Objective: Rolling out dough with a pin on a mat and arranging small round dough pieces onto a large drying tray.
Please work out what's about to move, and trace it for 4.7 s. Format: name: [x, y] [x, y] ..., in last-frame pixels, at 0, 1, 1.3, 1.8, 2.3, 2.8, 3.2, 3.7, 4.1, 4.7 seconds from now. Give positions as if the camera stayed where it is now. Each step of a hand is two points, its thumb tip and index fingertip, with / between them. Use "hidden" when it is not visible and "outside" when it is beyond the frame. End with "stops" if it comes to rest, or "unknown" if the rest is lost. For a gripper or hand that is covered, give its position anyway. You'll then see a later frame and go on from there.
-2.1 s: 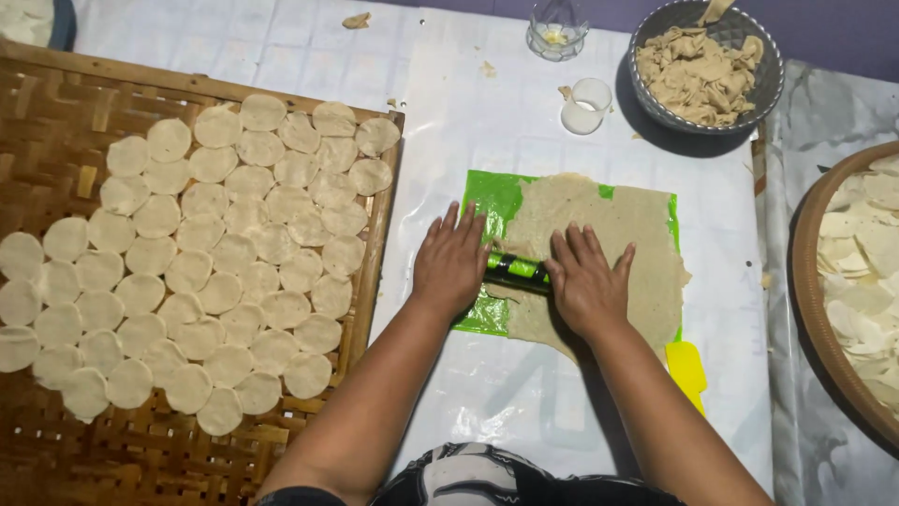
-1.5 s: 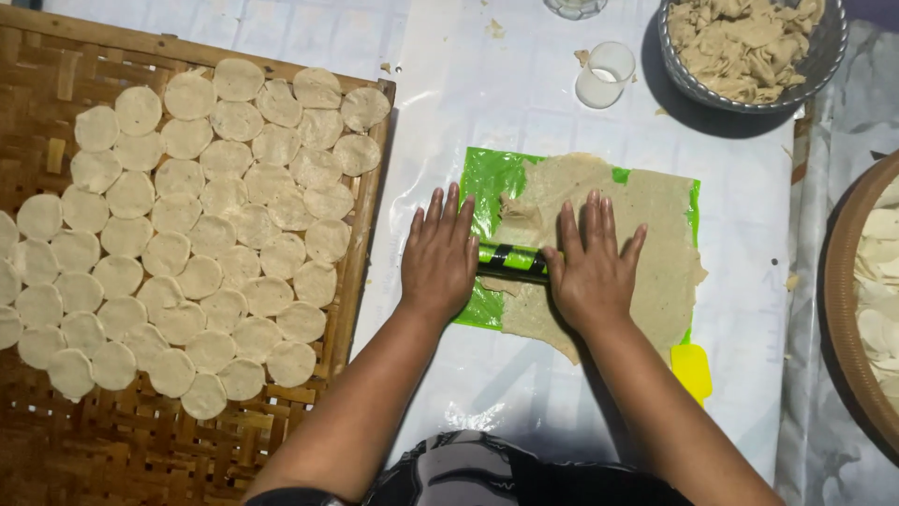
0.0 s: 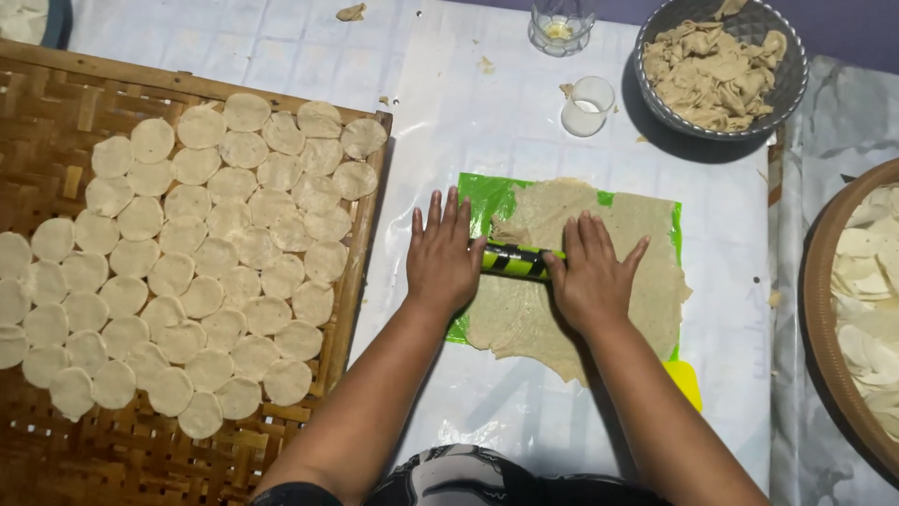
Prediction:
green and black striped rolling pin: [520, 263] [526, 198] [528, 188] [523, 238] [532, 189] [541, 192] [534, 278] [531, 329] [539, 333] [527, 403]
left hand: [486, 234]/[466, 202] [489, 155]/[479, 129] [492, 122]/[474, 98] [484, 230]/[474, 191] [500, 130]/[486, 99] [498, 126]/[483, 93] [499, 199]/[471, 159] [492, 312]/[488, 272] [509, 276]/[495, 234] [489, 408]/[494, 375]
right hand: [546, 253]/[570, 223] [553, 165]/[572, 145] [560, 180]/[572, 174] [554, 269]/[554, 224] [565, 146]/[576, 128] [578, 215]/[586, 178] [580, 244]/[591, 228] [567, 333]/[578, 290] [579, 275]/[589, 249] [683, 413]/[716, 396]

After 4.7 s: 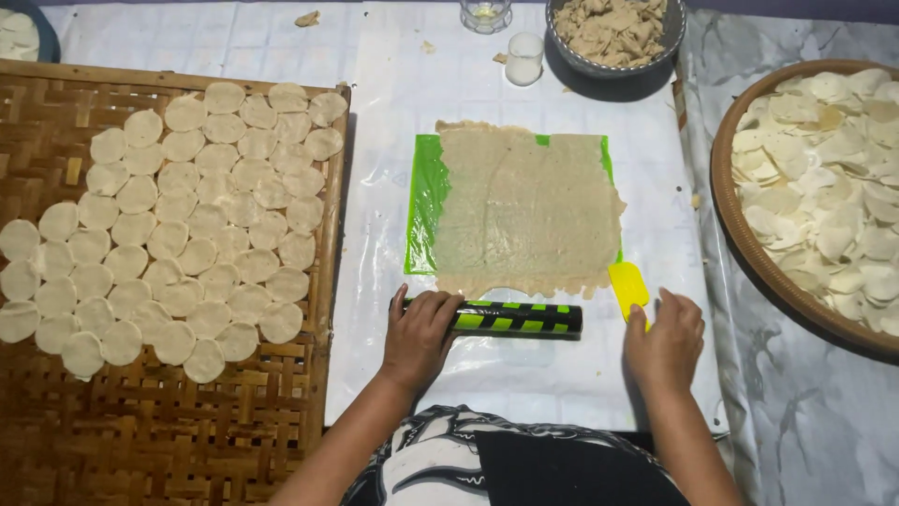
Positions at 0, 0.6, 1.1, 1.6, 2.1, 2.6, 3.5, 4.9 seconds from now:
yellow plastic spatula: [632, 295] [525, 276] [492, 270] [639, 275] [612, 298] [495, 296] [553, 250] [543, 291]
small crumpled dough scrap: hidden hidden [562, 289] [562, 289] [555, 281] [512, 264] [515, 264] [510, 301]
left hand: [462, 331]/[462, 295] [464, 333]/[462, 299] [465, 333]/[461, 300] [460, 332]/[459, 298] [471, 338]/[460, 298] [467, 339]/[455, 298] [469, 341]/[456, 301] [479, 334]/[477, 305]
right hand: [633, 312]/[659, 294] [544, 285]/[538, 276] [506, 279]/[509, 273] [669, 278]/[659, 277] [615, 295]/[627, 306] [515, 294]/[515, 295] [565, 267]/[572, 267] [561, 303]/[561, 299]

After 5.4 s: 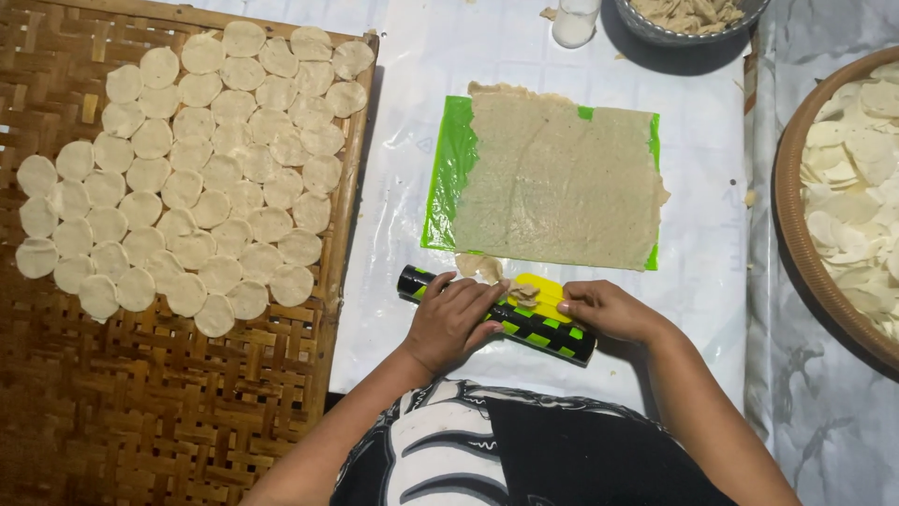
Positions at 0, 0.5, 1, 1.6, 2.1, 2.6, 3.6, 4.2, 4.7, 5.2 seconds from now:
green and black striped rolling pin: [497, 316] [496, 316] [488, 312] [487, 305] [507, 267] [558, 116] [565, 111] [568, 92] [549, 167] [523, 238]
yellow plastic spatula: [551, 299] [556, 297] [621, 146] [655, 238] [652, 268] [652, 268] [652, 268] [652, 268] [660, 273] [668, 278]
small crumpled dough scrap: [524, 294] [526, 287] [594, 113] [572, 112] [572, 112] hidden hidden hidden hidden hidden
left hand: [504, 328]/[505, 283] [508, 321]/[505, 292] [475, 300]/[476, 282] [467, 278]/[471, 268] [463, 280]/[464, 239] [526, 126]/[521, 87] [525, 135]/[527, 90] [549, 47]/[527, 35] [513, 182]/[522, 136] [483, 249]/[470, 200]
right hand: [566, 309]/[566, 320] [567, 306]/[564, 316] [627, 171]/[628, 157] [678, 278]/[668, 242] [554, 294]/[544, 248] [588, 130]/[603, 89] [598, 132]/[599, 92] [604, 41]/[608, 58] [583, 201]/[588, 163] [671, 302]/[689, 285]

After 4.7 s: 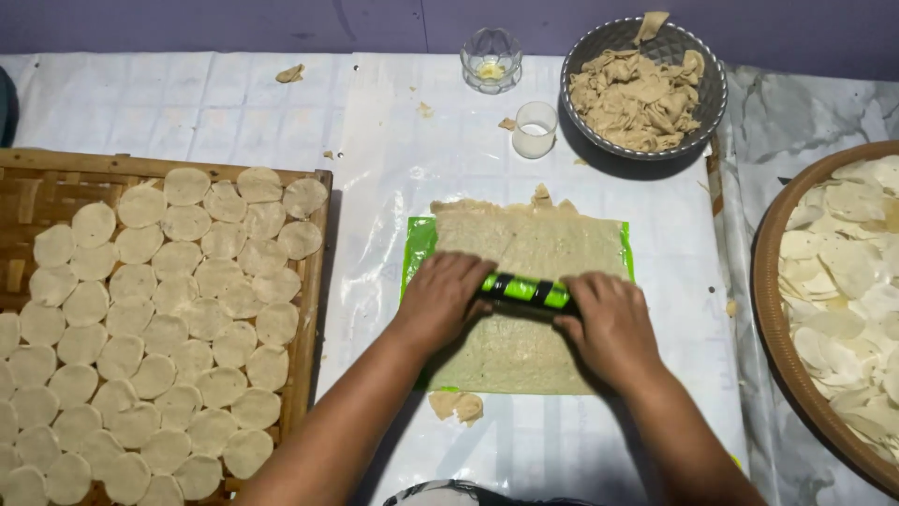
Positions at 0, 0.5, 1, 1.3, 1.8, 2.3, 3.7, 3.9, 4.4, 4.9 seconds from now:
green and black striped rolling pin: [523, 291] [502, 375] [501, 384] [501, 381] [503, 381] [502, 380] [493, 376] [511, 352] [641, 407] [631, 404]
yellow plastic spatula: [649, 379] [658, 384] [491, 233] [466, 218] [606, 223] [562, 208] [521, 364] [538, 368] [676, 427] [647, 420]
small flat dough scrap: [457, 406] [457, 406] [457, 406] [457, 406] [457, 406] [457, 406] [457, 406] [465, 407] [429, 421] [433, 308]
ragged dough strip: hidden hidden hidden hidden [498, 217] [505, 219] [418, 303] [418, 303] [418, 303] [438, 307]
left hand: [487, 311]/[492, 264] [462, 389]/[444, 337] [440, 390]/[428, 349] [442, 389]/[430, 348] [438, 387]/[427, 349] [437, 388]/[425, 349] [433, 410]/[432, 397] [478, 452]/[462, 421] [425, 413]/[420, 411] [434, 327]/[439, 316]
right hand: [561, 322]/[562, 282] [664, 417]/[680, 395] [497, 247]/[503, 235] [470, 227]/[479, 219] [623, 228]/[621, 221] [559, 211]/[576, 210] [527, 400]/[524, 346] [534, 401]/[547, 358] [642, 456]/[666, 423] [621, 441]/[660, 420]

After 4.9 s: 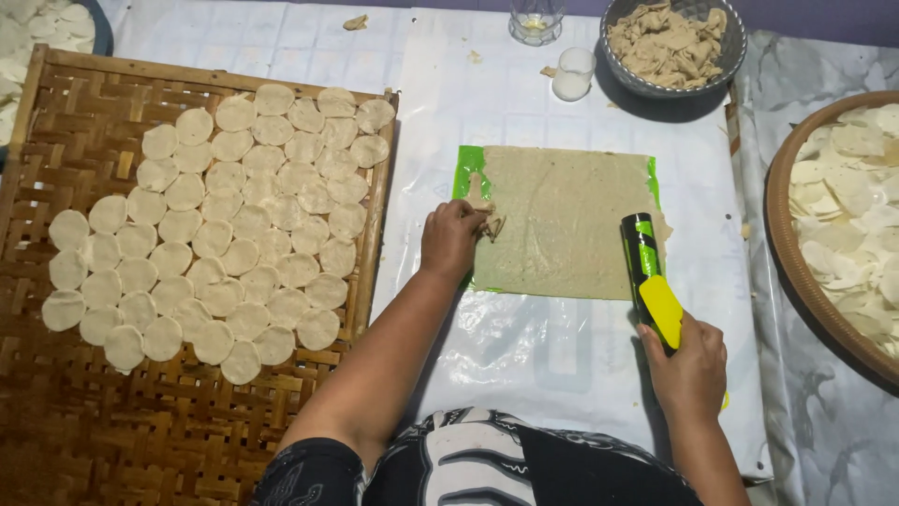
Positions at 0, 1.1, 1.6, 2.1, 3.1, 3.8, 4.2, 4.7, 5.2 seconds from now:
green and black striped rolling pin: [653, 302] [521, 215] [513, 199] [507, 194] [514, 214] [498, 194] [497, 225] [494, 189] [496, 155]
yellow plastic spatula: [667, 316] [690, 278] stops
left hand: [478, 229]/[483, 219] [433, 186]/[441, 164] [463, 145]/[454, 127] [457, 146]/[442, 127] [416, 185]/[420, 175] [440, 141]/[428, 122] [442, 203]/[429, 173] [449, 151]/[441, 135] [422, 83]/[429, 66]
right hand: [643, 333]/[679, 317] [537, 244]/[531, 206] [524, 158]/[533, 148] [506, 170]/[522, 145] [527, 243]/[529, 197] [500, 152]/[511, 136] [500, 241]/[506, 200] [509, 167]/[522, 153] [492, 176]/[515, 155]

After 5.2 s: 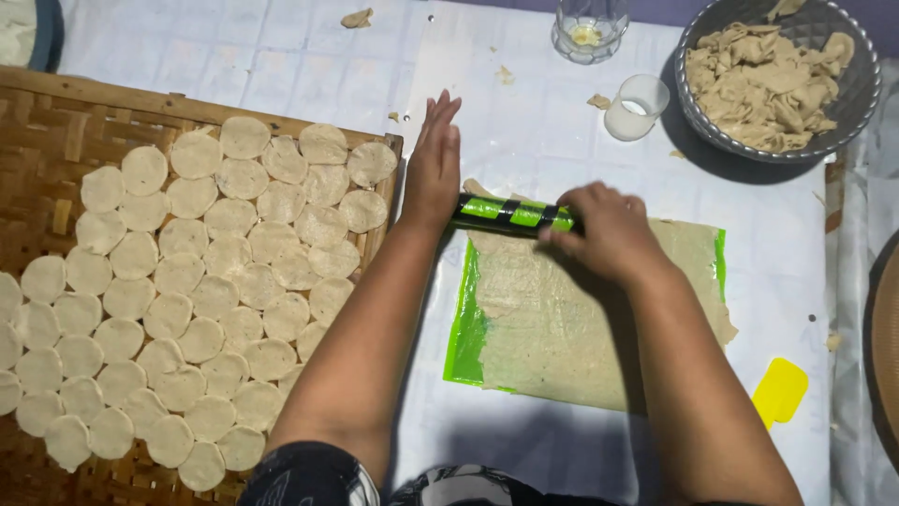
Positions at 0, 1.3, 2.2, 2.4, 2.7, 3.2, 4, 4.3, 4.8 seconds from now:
green and black striped rolling pin: [541, 218] [557, 191] [552, 243] [550, 263] [541, 320] [538, 359] [537, 370] [546, 369] [548, 373]
yellow plastic spatula: [777, 394] [777, 394] [777, 394] [777, 394] [777, 394] [746, 382] [509, 187] [574, 200] [550, 183]
left hand: [454, 131]/[463, 103] [473, 75]/[465, 54] [492, 175]/[477, 130] [492, 217]/[481, 176] [478, 332]/[473, 287] [467, 355]/[463, 333] [463, 361]/[466, 337] stops
right hand: [533, 241]/[561, 206] [570, 219]/[578, 182] [575, 183]/[603, 147] [567, 228]/[589, 189] [554, 365]/[575, 314] [731, 407]/[744, 421] [523, 196]/[526, 188] [591, 212]/[592, 202] [559, 177]/[570, 184]

